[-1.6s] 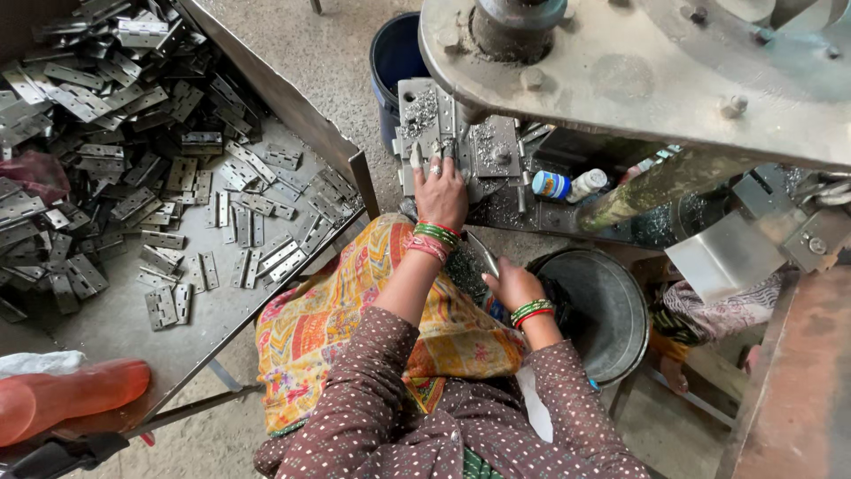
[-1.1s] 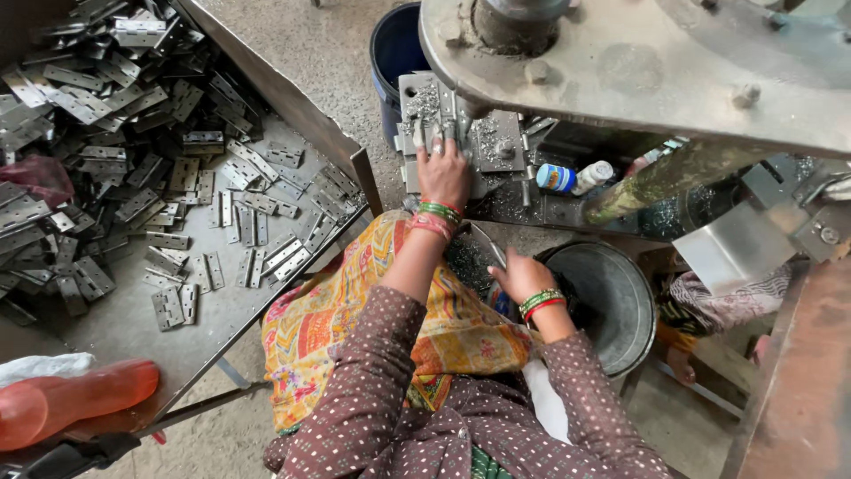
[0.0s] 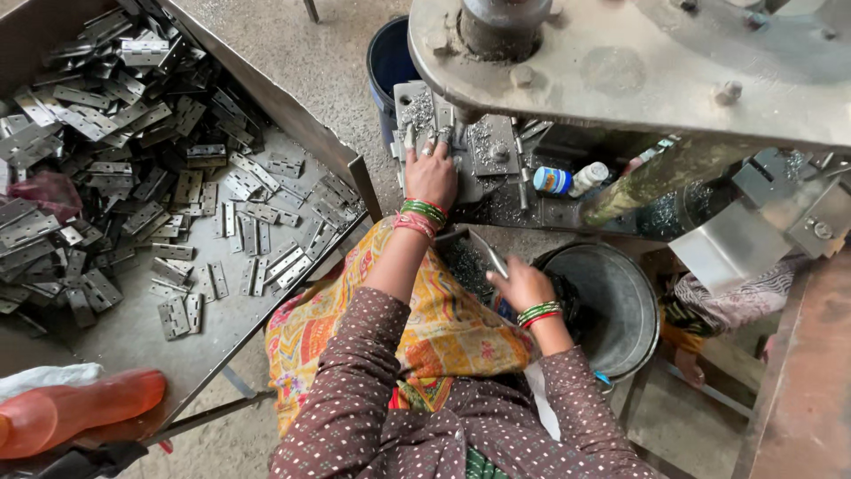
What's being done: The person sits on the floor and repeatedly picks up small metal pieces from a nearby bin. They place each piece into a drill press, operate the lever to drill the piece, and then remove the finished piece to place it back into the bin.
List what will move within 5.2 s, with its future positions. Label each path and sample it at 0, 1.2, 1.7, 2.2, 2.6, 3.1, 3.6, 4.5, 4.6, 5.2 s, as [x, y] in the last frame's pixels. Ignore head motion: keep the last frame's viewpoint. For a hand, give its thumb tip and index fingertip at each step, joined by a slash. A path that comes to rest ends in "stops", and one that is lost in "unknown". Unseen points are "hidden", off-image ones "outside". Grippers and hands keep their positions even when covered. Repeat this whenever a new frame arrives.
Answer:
metal drill press lever: [491, 255] [492, 249] [483, 264] [487, 266] [490, 250] [498, 263] [532, 218] [524, 220] stops
steel hinge: [444, 126] [461, 167] [451, 152] [447, 131] [444, 130] [450, 120] stops
small stack of steel hinges: [174, 318] [174, 318] [174, 318] [174, 318] [174, 318] [174, 318] [168, 316] [189, 333] [186, 326] [191, 336]
left hand: [450, 166]/[447, 170] [457, 204]/[453, 192] [452, 184]/[450, 174] [450, 164]/[447, 163] [447, 167]/[447, 162] [462, 183]/[461, 175] [231, 281]/[217, 276] [224, 315]/[214, 302] [232, 312]/[222, 284] [229, 314]/[236, 309]
right hand: [488, 273]/[507, 268] [496, 257]/[508, 245] [482, 278]/[498, 266] [490, 272]/[504, 265] [483, 282]/[502, 275] [493, 280]/[510, 270] [549, 221]/[561, 212] [543, 229]/[553, 220] stops

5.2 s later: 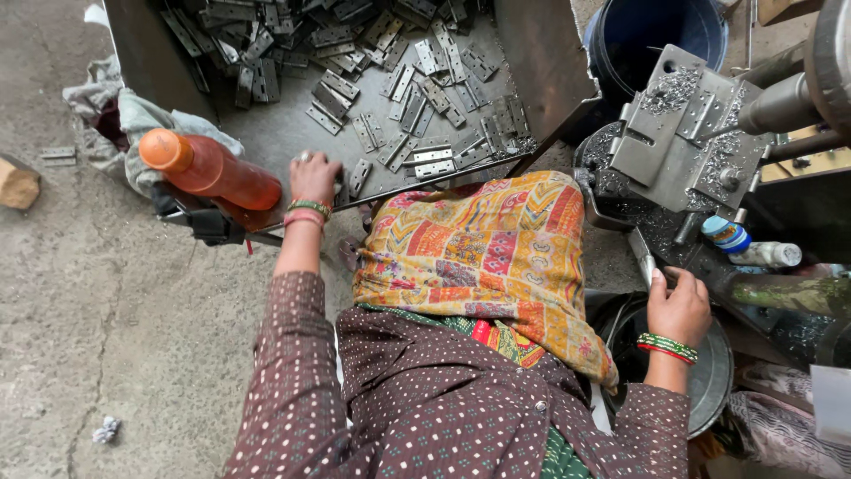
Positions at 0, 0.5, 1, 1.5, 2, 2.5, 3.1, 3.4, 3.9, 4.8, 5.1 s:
metal drill press lever: [644, 255] [636, 255] [620, 255] [598, 255] [594, 258] [579, 266] [574, 268] [588, 259] [583, 262] [595, 257] [596, 253]
small stack of steel hinges: [323, 173] [332, 161] [311, 185] [655, 159] [662, 171] [658, 152] [658, 148] [661, 134] [661, 137] [664, 163] [669, 123]
left hand: [333, 171]/[341, 171] [324, 171]/[336, 153] [299, 179]/[305, 170] [582, 167]/[588, 149] [601, 194]/[609, 173] [607, 176]/[610, 163] [609, 175]/[610, 165] [614, 163]/[617, 154] [614, 166]/[609, 163] [614, 183]/[611, 165] [614, 144]/[620, 132]
right hand: [657, 272]/[670, 273] [650, 272]/[661, 274] [631, 273]/[642, 270] [599, 271]/[609, 269] [589, 272]/[605, 268] [576, 273]/[594, 278] [572, 278]/[585, 280] [564, 281]/[585, 286] [561, 280]/[579, 288] [594, 265]/[621, 258] [594, 264]/[618, 260]

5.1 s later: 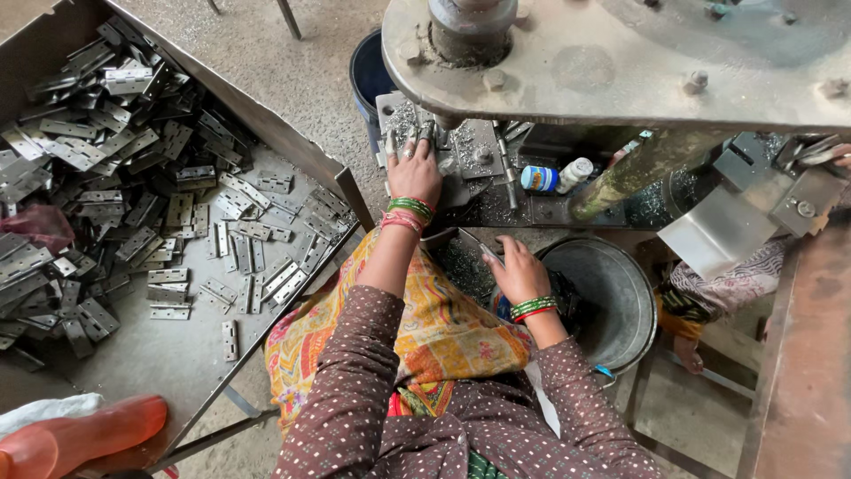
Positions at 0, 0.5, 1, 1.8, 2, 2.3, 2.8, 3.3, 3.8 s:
metal drill press lever: [481, 246] [481, 247] [481, 246] [483, 249] [486, 250] [481, 261] [483, 253] [485, 249] [483, 263]
small stack of steel hinges: [424, 138] [438, 196] [417, 177] [432, 203] [438, 175] [434, 161] [430, 163] [431, 150] [431, 153]
left hand: [430, 160]/[430, 148] [448, 221]/[445, 205] [438, 191]/[435, 175] [441, 228]/[435, 212] [449, 193]/[444, 180] [443, 185]/[439, 177] [441, 190]/[439, 182] [440, 176]/[438, 173] [442, 177]/[440, 180]
right hand: [486, 256]/[502, 239] [488, 253]/[502, 237] [489, 256]/[501, 241] [488, 259]/[500, 244] [491, 260]/[503, 247] [481, 282]/[502, 277] [478, 275]/[497, 263] [478, 279]/[499, 271] [479, 281]/[499, 257]

